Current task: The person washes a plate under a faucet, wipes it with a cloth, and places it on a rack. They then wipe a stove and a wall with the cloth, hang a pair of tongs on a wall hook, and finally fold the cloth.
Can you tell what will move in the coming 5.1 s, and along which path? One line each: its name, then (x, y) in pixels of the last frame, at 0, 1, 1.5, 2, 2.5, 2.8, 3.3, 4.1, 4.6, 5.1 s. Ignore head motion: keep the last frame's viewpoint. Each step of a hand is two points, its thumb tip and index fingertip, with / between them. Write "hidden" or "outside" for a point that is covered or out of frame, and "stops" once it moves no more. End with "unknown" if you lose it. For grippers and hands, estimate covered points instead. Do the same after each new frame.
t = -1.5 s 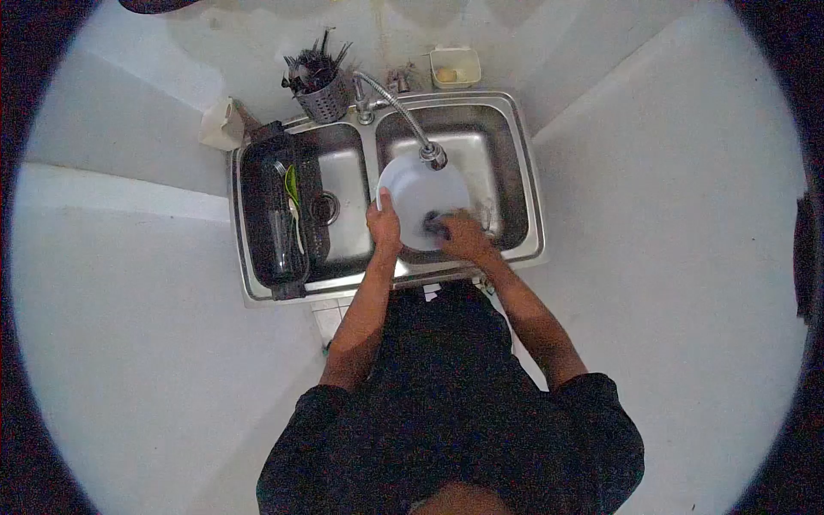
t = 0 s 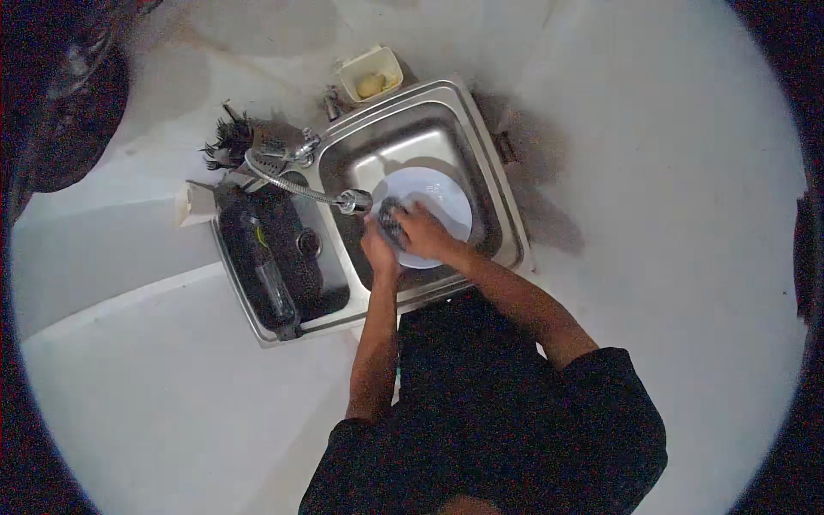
white plate: (424, 216) (416, 222) (375, 221) (381, 226) (389, 237) (393, 239) (394, 246) (405, 226) (409, 195) (386, 201)
dark scouring pad: (391, 219) (410, 189) (449, 205) (447, 194) (444, 184) stops
left hand: (369, 218)/(381, 216) (382, 224)/(383, 226) (353, 236)/(346, 228) (363, 242)/(359, 233) (376, 248)/(374, 244) (381, 251)/(379, 248) (384, 262)/(382, 256) (388, 249)/(391, 243) (399, 225)/(406, 218) (365, 235)/(357, 224)
right hand: (401, 230)/(394, 206) (420, 213)/(411, 186) (454, 224)/(452, 199) (316, 143)/(308, 126) (386, 208)/(386, 213) (384, 215)/(375, 225) (373, 231)/(370, 224) (434, 206)/(439, 192) (431, 198)/(432, 188) (419, 205)/(417, 203)

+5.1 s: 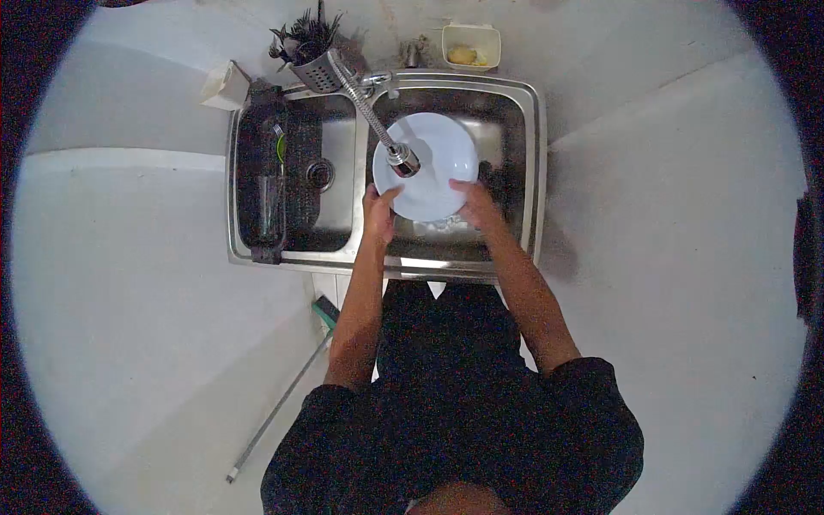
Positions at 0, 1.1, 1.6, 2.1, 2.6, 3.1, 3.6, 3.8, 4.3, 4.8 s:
white plate: (426, 166) (400, 205) (435, 187) (427, 181) (423, 198) (422, 207) (452, 187) (435, 192) (420, 201) (419, 203)
left hand: (399, 188)/(393, 175) (372, 219)/(369, 207) (409, 198)/(417, 197) (382, 191)/(398, 188) (389, 205)/(395, 200) (385, 213)/(391, 210) (412, 175)/(429, 180) (408, 194)/(411, 191) (402, 211)/(402, 203) (404, 215)/(402, 203)
right hand: (451, 184)/(448, 181) (432, 178)/(422, 182) (451, 198)/(436, 177) (421, 200)/(407, 187) (455, 210)/(465, 191) (453, 202)/(447, 198) (451, 214)/(446, 197) (427, 219)/(418, 212) (425, 145)/(412, 146) (389, 95)/(384, 102)

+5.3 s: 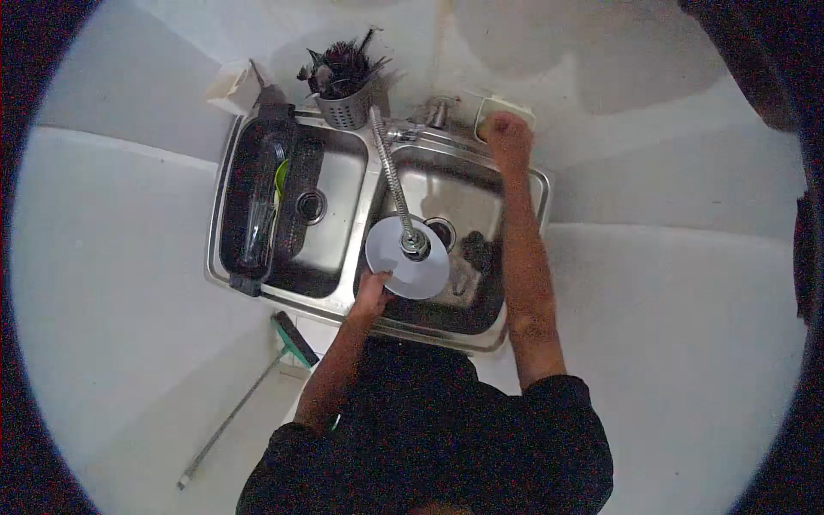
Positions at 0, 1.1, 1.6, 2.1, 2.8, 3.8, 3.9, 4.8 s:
white plate: (407, 257) (411, 250) (439, 265) (437, 275) (431, 271) (429, 269) (430, 273) (436, 280)
yellow sponge: (488, 130) hidden (483, 228) (471, 244) (438, 277) (436, 289) (454, 268) (424, 261)
left hand: (390, 273)/(388, 262) (393, 266)/(385, 256) (411, 273)/(416, 266) (411, 286)/(418, 280) (404, 277)/(416, 273) (384, 271)/(399, 271) (387, 273)/(401, 275) (405, 275)/(406, 273)
right hand: (484, 124)/(488, 122) (492, 124)/(491, 115) (488, 227)/(481, 222) (452, 245)/(463, 240) (430, 286)/(435, 268) (442, 308)/(427, 295) (453, 288)/(446, 272) (421, 277)/(422, 255)

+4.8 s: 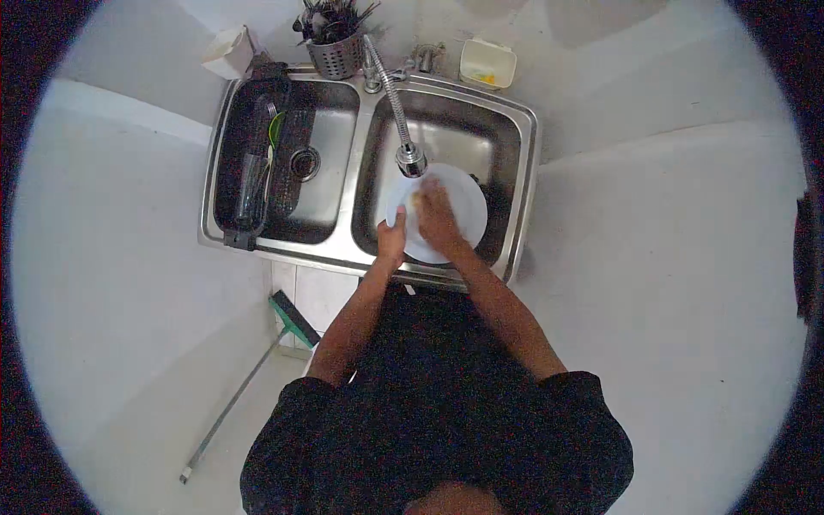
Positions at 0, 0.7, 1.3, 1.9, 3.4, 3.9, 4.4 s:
white plate: (436, 214) (433, 211) (432, 205) (424, 195) (419, 193) (429, 200) (440, 210)
yellow sponge: (422, 200) (443, 185) (386, 216) (401, 215) (417, 223) (406, 219) (449, 175)
left hand: (405, 210)/(405, 212) (402, 213)/(399, 216) (393, 205)/(404, 206) (384, 195)/(399, 200) (387, 188)/(386, 195) (387, 183)/(393, 198) (402, 187)/(401, 207)
right hand: (421, 211)/(421, 187) (442, 194)/(440, 180) (402, 235)/(390, 217) (400, 234)/(391, 219) (422, 237)/(413, 215) (410, 229)/(399, 216) (443, 187)/(455, 164)

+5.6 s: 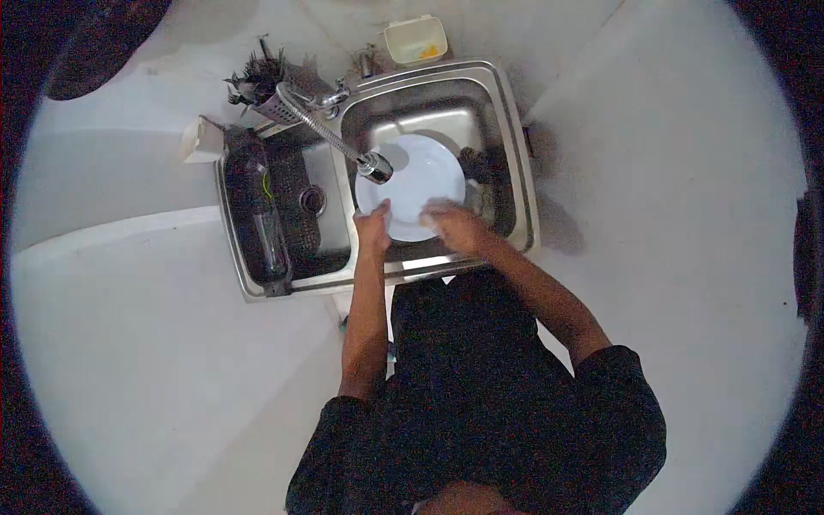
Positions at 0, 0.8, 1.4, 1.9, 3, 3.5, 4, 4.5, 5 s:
white plate: (411, 188) (418, 191) (414, 188) (430, 196) (421, 191) (429, 182) (431, 177) (435, 198) (433, 192)
yellow sponge: (431, 219) (441, 190) (421, 221) (405, 207) (468, 162) (449, 175) (426, 191) (431, 157) (418, 164)
left hand: (389, 202)/(381, 198) (394, 202)/(389, 200) (388, 195)/(386, 196) (399, 201)/(403, 198) (397, 206)/(380, 201) (415, 195)/(393, 185) (402, 179)/(416, 180) (401, 183)/(408, 200) (391, 179)/(408, 180)
right hand: (440, 229)/(425, 213) (446, 206)/(437, 180) (433, 236)/(417, 217) (410, 221)/(395, 201) (473, 179)/(468, 158) (459, 186)/(467, 173) (425, 224)/(407, 199) (427, 165)/(422, 152) (414, 171)/(408, 154)

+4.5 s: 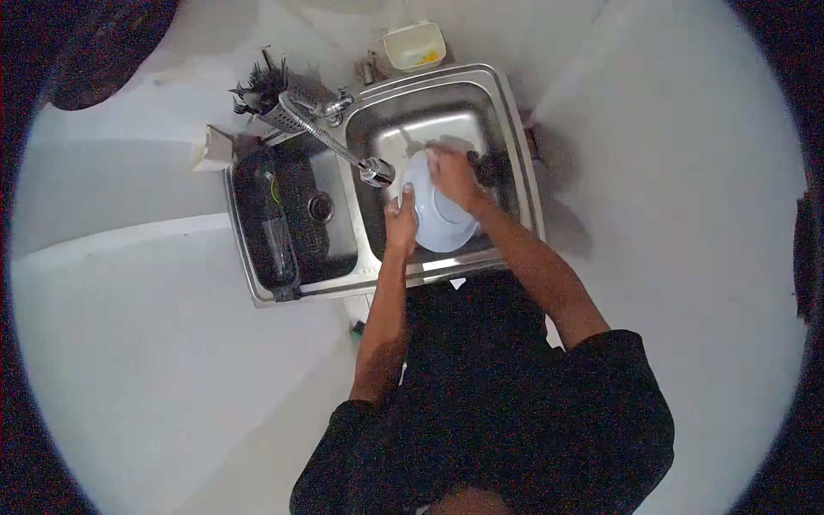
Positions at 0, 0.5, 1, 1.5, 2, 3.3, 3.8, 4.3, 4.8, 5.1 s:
white plate: (440, 200) (438, 194) (434, 189) (437, 195) (435, 189) (426, 188) (422, 187) (425, 187) (446, 196) (421, 194)
yellow sponge: (435, 160) (421, 167) (463, 164) (445, 153) (442, 152) (426, 215) (428, 210) (407, 221) (412, 191) (456, 193)
left hand: (405, 186)/(414, 202) (396, 183)/(413, 183) (381, 186)/(400, 182) (387, 184)/(405, 186) (383, 187)/(398, 181) (379, 175)/(406, 163) (383, 195)/(395, 188) (364, 195)/(388, 189) (398, 193)/(407, 193) (374, 197)/(383, 199)
right hand: (431, 167)/(425, 155) (418, 174)/(412, 157) (456, 171)/(458, 150) (434, 156)/(437, 152) (433, 154)/(434, 148) (423, 224)/(419, 212) (425, 231)/(424, 198) (415, 244)/(397, 224) (416, 208)/(407, 184) (457, 205)/(444, 186)

